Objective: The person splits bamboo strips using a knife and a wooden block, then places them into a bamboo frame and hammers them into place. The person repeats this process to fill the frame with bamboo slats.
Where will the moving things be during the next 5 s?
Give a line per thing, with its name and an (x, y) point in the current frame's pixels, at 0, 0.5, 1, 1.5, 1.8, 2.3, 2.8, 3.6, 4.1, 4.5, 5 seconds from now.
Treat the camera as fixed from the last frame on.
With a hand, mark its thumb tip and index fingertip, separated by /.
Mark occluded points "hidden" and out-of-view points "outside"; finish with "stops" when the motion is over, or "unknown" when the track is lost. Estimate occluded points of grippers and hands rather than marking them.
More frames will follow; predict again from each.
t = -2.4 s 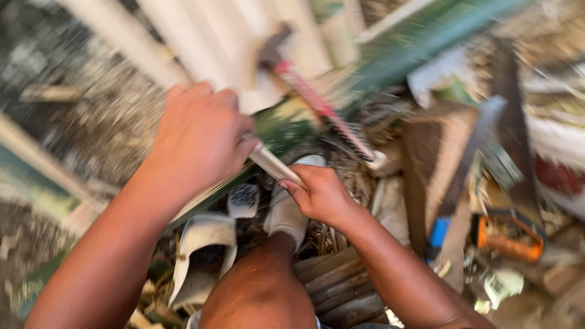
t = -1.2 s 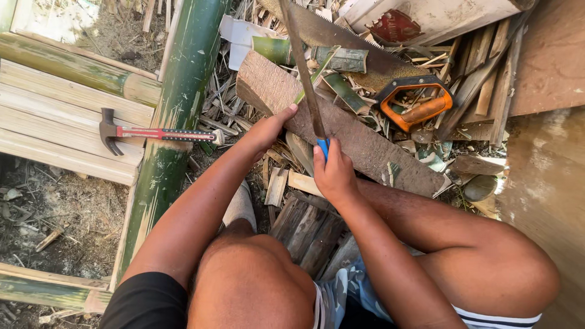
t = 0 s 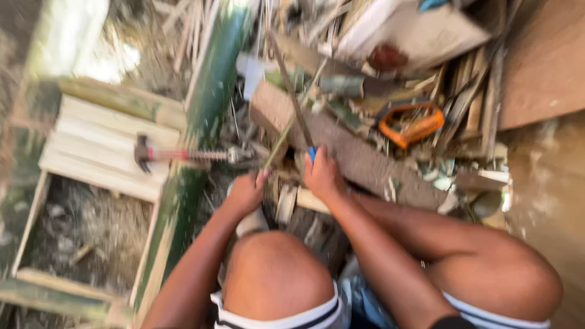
red-handled claw hammer: (178, 154) (178, 154) (178, 154) (178, 154) (178, 154) (178, 154) (178, 154) (178, 154) (180, 150) (190, 149) (200, 146)
long knife with blue handle: (294, 102) (285, 112) (303, 111) (280, 106) (277, 68) (272, 74) (280, 86) (295, 103) stops
split bamboo slat: (292, 121) (279, 121) (285, 89) (272, 110) (283, 82) (290, 85) (279, 95) (170, 207) (122, 197) (125, 196) (143, 195)
left hand: (268, 175)/(262, 184) (253, 178)/(249, 184) (247, 164)/(237, 167) (252, 172)/(243, 177) (236, 181)/(227, 176) (246, 182)/(237, 182) (251, 176)/(245, 180) (161, 214)/(145, 212) (137, 203)/(141, 201) (133, 199)/(135, 197) (149, 244)/(147, 240)
right hand: (308, 160)/(320, 155) (298, 160)/(309, 148) (305, 150)/(312, 143) (294, 155)/(305, 154) (303, 153)/(313, 139) (306, 157)/(314, 146) (305, 151)/(315, 145) (215, 189)/(206, 181) (170, 168)/(162, 158) (194, 165)/(178, 151) (211, 161)/(193, 143)

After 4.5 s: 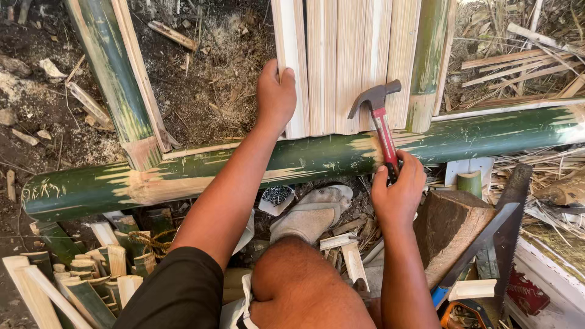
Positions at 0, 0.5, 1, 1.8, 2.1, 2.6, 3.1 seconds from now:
red-handled claw hammer: (388, 146) (387, 152) (297, 204) (362, 160) (378, 133) (378, 129) (375, 98)
split bamboo slat: (290, 55) (298, 80) (298, 80) (298, 80) (298, 80) (298, 80) (285, 111)
left hand: (291, 70)/(291, 69) (263, 135)/(261, 124) (242, 244)/(239, 240) (277, 204)/(276, 193) (271, 203)/(278, 192) (284, 105)/(283, 100) (277, 122)/(285, 117)
right hand: (384, 168)/(401, 151) (382, 175)/(406, 158) (303, 225)/(310, 218) (354, 190)/(361, 186) (373, 165)/(390, 158) (360, 158)/(380, 142) (351, 133)/(368, 108)

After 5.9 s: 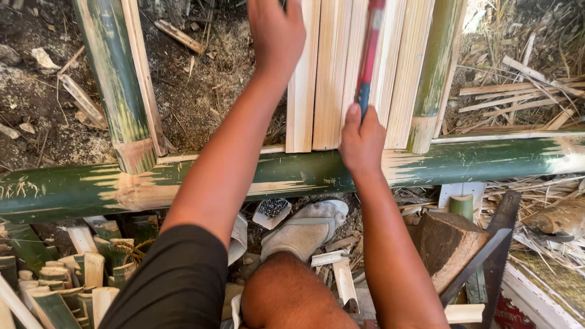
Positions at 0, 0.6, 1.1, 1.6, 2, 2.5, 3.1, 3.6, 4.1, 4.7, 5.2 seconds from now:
red-handled claw hammer: (369, 57) (358, 70) (335, 30) (374, 44) (337, 21) (352, 201) (333, 216) (333, 212) (335, 211) (338, 202) (341, 207)
split bamboo slat: hidden (300, 72) (301, 69) (303, 64) (304, 61) (309, 100) (309, 100) (309, 100) (310, 112) (307, 110) (309, 106)
right hand: (351, 101)/(351, 116) (346, 110)/(346, 123) (332, 82)/(339, 92) (341, 81)/(343, 86) (335, 72)/(340, 86) (341, 231)/(335, 237) (328, 247)/(329, 254) (328, 244)/(329, 248) (327, 240)/(329, 242) (328, 234)/(331, 238) (332, 239)/(332, 245)

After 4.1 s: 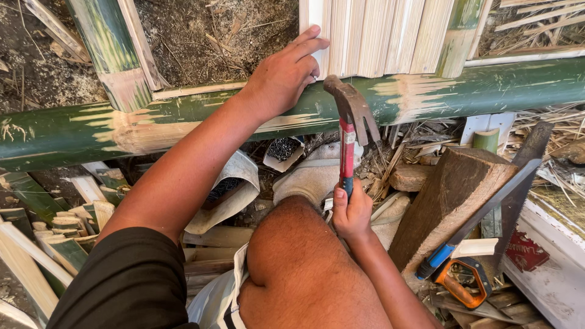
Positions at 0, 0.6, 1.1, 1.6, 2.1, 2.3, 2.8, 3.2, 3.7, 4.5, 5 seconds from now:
red-handled claw hammer: (346, 155) (350, 145) (353, 150) (358, 163) (338, 134) (381, 175) (345, 129) (356, 140) (374, 104) (384, 78) (384, 78)
split bamboo slat: (314, 32) (311, 29) (314, 31) (314, 42) (313, 37) (314, 26) (316, 16) (313, 9) outside stops
split bamboo slat: (38, 256) (38, 256) (38, 256) (38, 256) (38, 256) (38, 256) (38, 256) (38, 256) (38, 256) (110, 266) (64, 217)
left hand: (311, 81)/(307, 78) (303, 75)/(306, 70) (317, 46)/(318, 48) (317, 45)/(316, 49) (318, 45)/(317, 47) (317, 42)/(317, 44) (317, 43)/(314, 50) (315, 43)/(316, 48) (309, 88)/(297, 71) (117, 287)/(93, 290) (6, 259)/(39, 238)
right hand: (338, 187)/(340, 190) (339, 181)/(342, 186) (343, 186)/(344, 192) (338, 189)/(337, 188) (340, 180)/(340, 179) (342, 184)/(340, 179) (342, 172)/(345, 171) (345, 171)/(349, 172) (369, 152)/(384, 155) outside unknown

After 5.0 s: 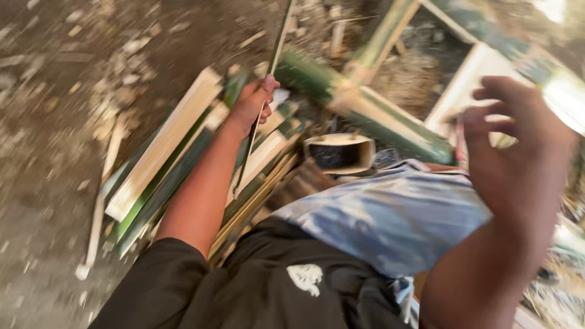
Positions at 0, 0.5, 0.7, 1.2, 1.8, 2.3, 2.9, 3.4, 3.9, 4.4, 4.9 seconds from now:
long knife with blue handle: (479, 267) (479, 267) (479, 267) (479, 267) (479, 267) (479, 267) (453, 258) (469, 265) (470, 261) (469, 260) (478, 258)
split bamboo slat: (263, 99) (428, 90) (423, 95) (421, 100) (412, 102) (453, 89) (472, 232) (443, 247) (442, 248) (437, 242) (456, 241)
left hand: (271, 84)/(278, 91) (439, 87)/(439, 92) (435, 93)/(435, 97) (444, 93)/(437, 97) (433, 112)/(431, 112) (476, 147)/(475, 134) (489, 234)/(463, 217) (456, 249)/(434, 238) (455, 249)/(434, 236) (447, 235)/(421, 215) (450, 223)/(433, 208)
right hand: (471, 112)/(483, 92) (426, 147)/(423, 147) (405, 146)/(396, 148) (412, 141)/(398, 145) (409, 140)/(394, 145) (457, 185)/(465, 183) (427, 268)/(422, 273) (436, 266)/(436, 270) (439, 263)/(438, 265) (436, 261)/(429, 264) (440, 256)/(434, 259)

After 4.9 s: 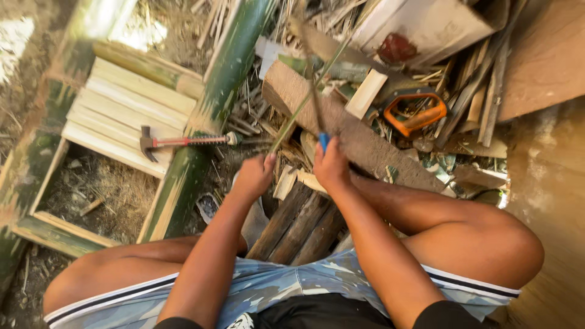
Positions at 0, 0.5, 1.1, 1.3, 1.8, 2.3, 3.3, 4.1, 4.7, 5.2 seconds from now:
red-handled claw hammer: (181, 141) (181, 141) (181, 141) (181, 141) (181, 141) (181, 141) (181, 141) (95, 205) (120, 187) (108, 195)
long knife with blue handle: (313, 90) (308, 110) (314, 110) (339, 74) (330, 94) (315, 106) (292, 111) (310, 110) stops
split bamboo slat: (306, 99) (301, 124) (307, 128) (329, 88) (326, 103) (304, 105) (202, 158) (113, 189) (133, 185) (134, 185)
left hand: (273, 159)/(265, 170) (272, 161)/(264, 170) (277, 167)/(265, 174) (270, 166)/(262, 165) (277, 171)/(264, 172) (274, 170)/(263, 171) (198, 182)/(203, 173) (132, 194)/(129, 190) (138, 187)/(139, 182) (139, 188)/(138, 184)
right hand: (319, 151)/(327, 149) (315, 153)/(325, 150) (321, 155)/(331, 154) (334, 151)/(342, 143) (331, 154)/(340, 146) (321, 150)/(332, 145) (312, 154)/(320, 135) (196, 173)/(190, 158) (195, 169)/(188, 155) (192, 175)/(182, 160)

